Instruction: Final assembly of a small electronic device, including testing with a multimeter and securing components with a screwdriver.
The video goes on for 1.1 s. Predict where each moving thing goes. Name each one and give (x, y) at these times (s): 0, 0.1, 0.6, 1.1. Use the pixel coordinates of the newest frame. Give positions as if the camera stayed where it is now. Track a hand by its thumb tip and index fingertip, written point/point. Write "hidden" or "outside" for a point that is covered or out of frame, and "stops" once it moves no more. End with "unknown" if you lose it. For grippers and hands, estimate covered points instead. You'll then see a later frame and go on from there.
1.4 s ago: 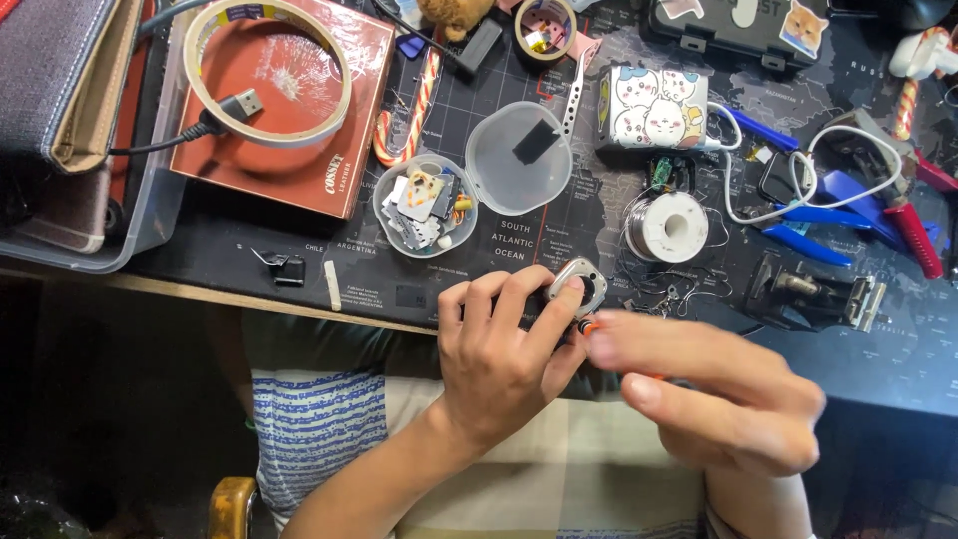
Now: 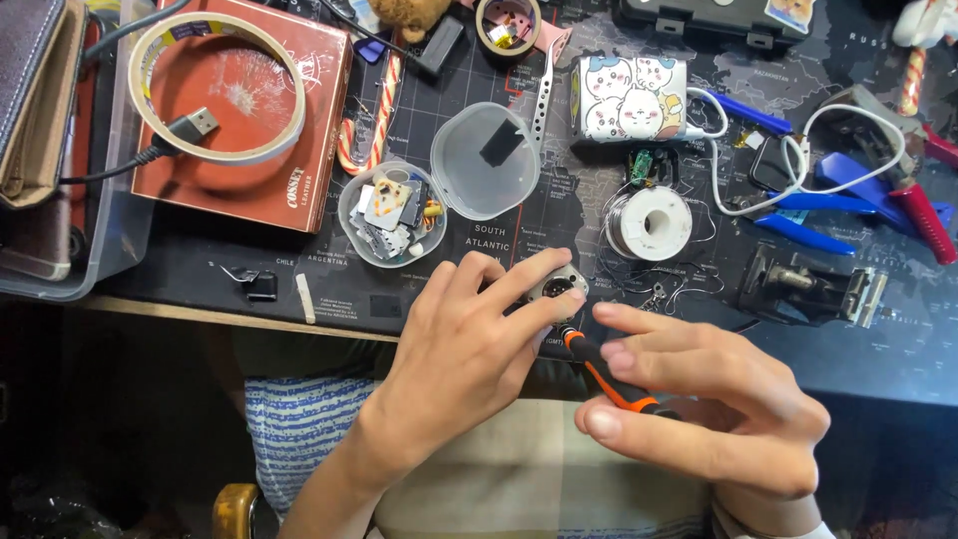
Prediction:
right hand: (615, 426)/(595, 416) (621, 417)/(599, 406) (634, 409)/(607, 403) (615, 406)/(598, 393)

